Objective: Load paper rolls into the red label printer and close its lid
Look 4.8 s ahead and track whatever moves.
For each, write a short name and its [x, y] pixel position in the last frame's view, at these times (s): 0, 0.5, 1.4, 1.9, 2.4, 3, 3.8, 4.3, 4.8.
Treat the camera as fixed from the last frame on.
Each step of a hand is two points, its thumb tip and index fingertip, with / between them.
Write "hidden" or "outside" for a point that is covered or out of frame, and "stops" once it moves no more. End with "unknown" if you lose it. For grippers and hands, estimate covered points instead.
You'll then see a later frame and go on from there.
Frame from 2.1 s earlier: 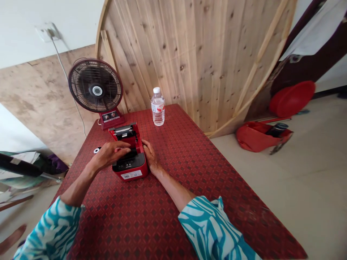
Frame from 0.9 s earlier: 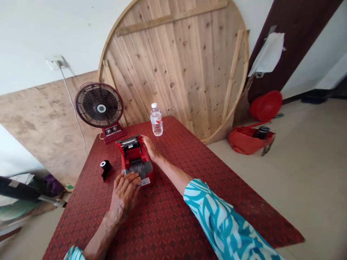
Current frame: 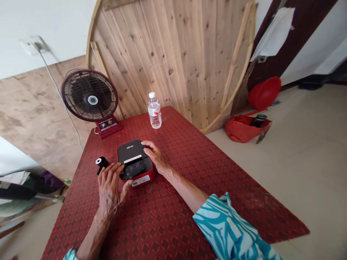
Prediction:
black paper roll with white core: hidden hidden hidden hidden hidden [134, 155] [107, 151] [112, 157] [112, 157]
left hand: [129, 179]/[125, 167] [130, 180]/[122, 165] [121, 169]/[120, 158] [122, 170]/[121, 158] [121, 168]/[119, 159] [134, 159]/[138, 157] [108, 153]/[106, 149] [98, 155]/[97, 150] [100, 165]/[98, 158]

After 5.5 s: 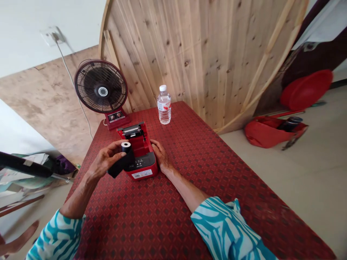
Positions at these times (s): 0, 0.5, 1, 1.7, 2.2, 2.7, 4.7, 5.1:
black paper roll with white core: [127, 150] [138, 149] stops
left hand: [126, 153]/[128, 143] [137, 151]/[141, 147] [137, 155]/[140, 153] [142, 160]/[143, 161] [141, 172]/[147, 170] [139, 176]/[147, 173] [127, 162]/[126, 153] [128, 162]/[129, 154]
right hand: [153, 145]/[149, 140] [152, 145]/[148, 141] [153, 145]/[148, 140] [152, 145]/[148, 141] [152, 144]/[149, 140] [153, 131]/[147, 135] [157, 148]/[153, 143] unknown

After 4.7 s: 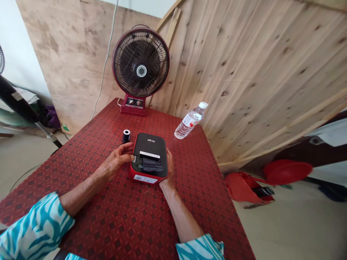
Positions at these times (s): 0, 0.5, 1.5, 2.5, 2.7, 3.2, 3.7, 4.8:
black paper roll with white core: [149, 150] [149, 150] [149, 150] [147, 147] [148, 148] [150, 150] [111, 130] hidden
left hand: [135, 156]/[134, 144] [135, 157]/[135, 147] [135, 157]/[134, 147] [149, 149]/[150, 150] [148, 151]/[149, 153] [151, 154]/[158, 152] [113, 131]/[111, 125] [124, 136]/[125, 134]

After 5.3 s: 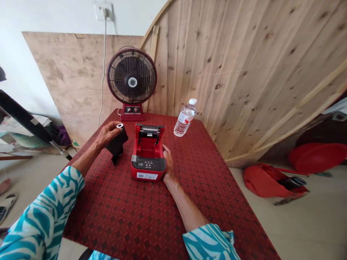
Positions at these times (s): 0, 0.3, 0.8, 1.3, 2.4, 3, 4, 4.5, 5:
black paper roll with white core: [121, 132] [140, 144] [147, 149] [150, 151] [149, 153] [149, 153] hidden hidden hidden
left hand: [123, 129]/[122, 127] [141, 145]/[141, 136] [148, 150]/[152, 146] [148, 151]/[150, 148] [145, 172]/[148, 173] [142, 173]/[148, 173] [134, 161]/[136, 151] [134, 156]/[135, 152] [134, 157]/[135, 150]
right hand: [164, 151]/[161, 145] [164, 151]/[160, 145] [164, 151]/[160, 144] [164, 150]/[160, 144] [165, 151]/[161, 145] [169, 131]/[159, 131] [165, 153]/[162, 145] stops

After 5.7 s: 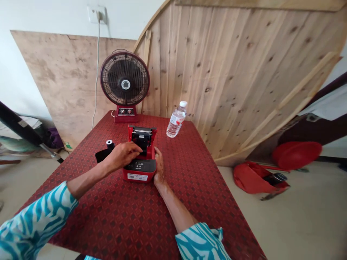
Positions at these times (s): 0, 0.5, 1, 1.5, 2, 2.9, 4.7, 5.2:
black paper roll with white core: [141, 150] [141, 151] [123, 134] [121, 136] [121, 139] stops
left hand: [138, 154]/[142, 154] [138, 151]/[142, 150] [121, 137]/[121, 130] [120, 138]/[121, 134] [109, 137]/[110, 133] [105, 145]/[112, 143] unknown

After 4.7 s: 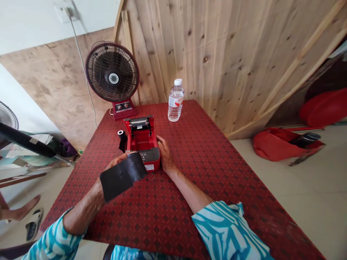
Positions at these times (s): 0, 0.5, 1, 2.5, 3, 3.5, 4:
black paper roll with white core: hidden hidden [122, 164] [136, 142] [140, 145] [142, 148] [142, 148]
right hand: [159, 142]/[155, 136] [156, 144]/[155, 132] [125, 182]/[117, 165] [168, 145]/[163, 146] [163, 148]/[157, 149] stops

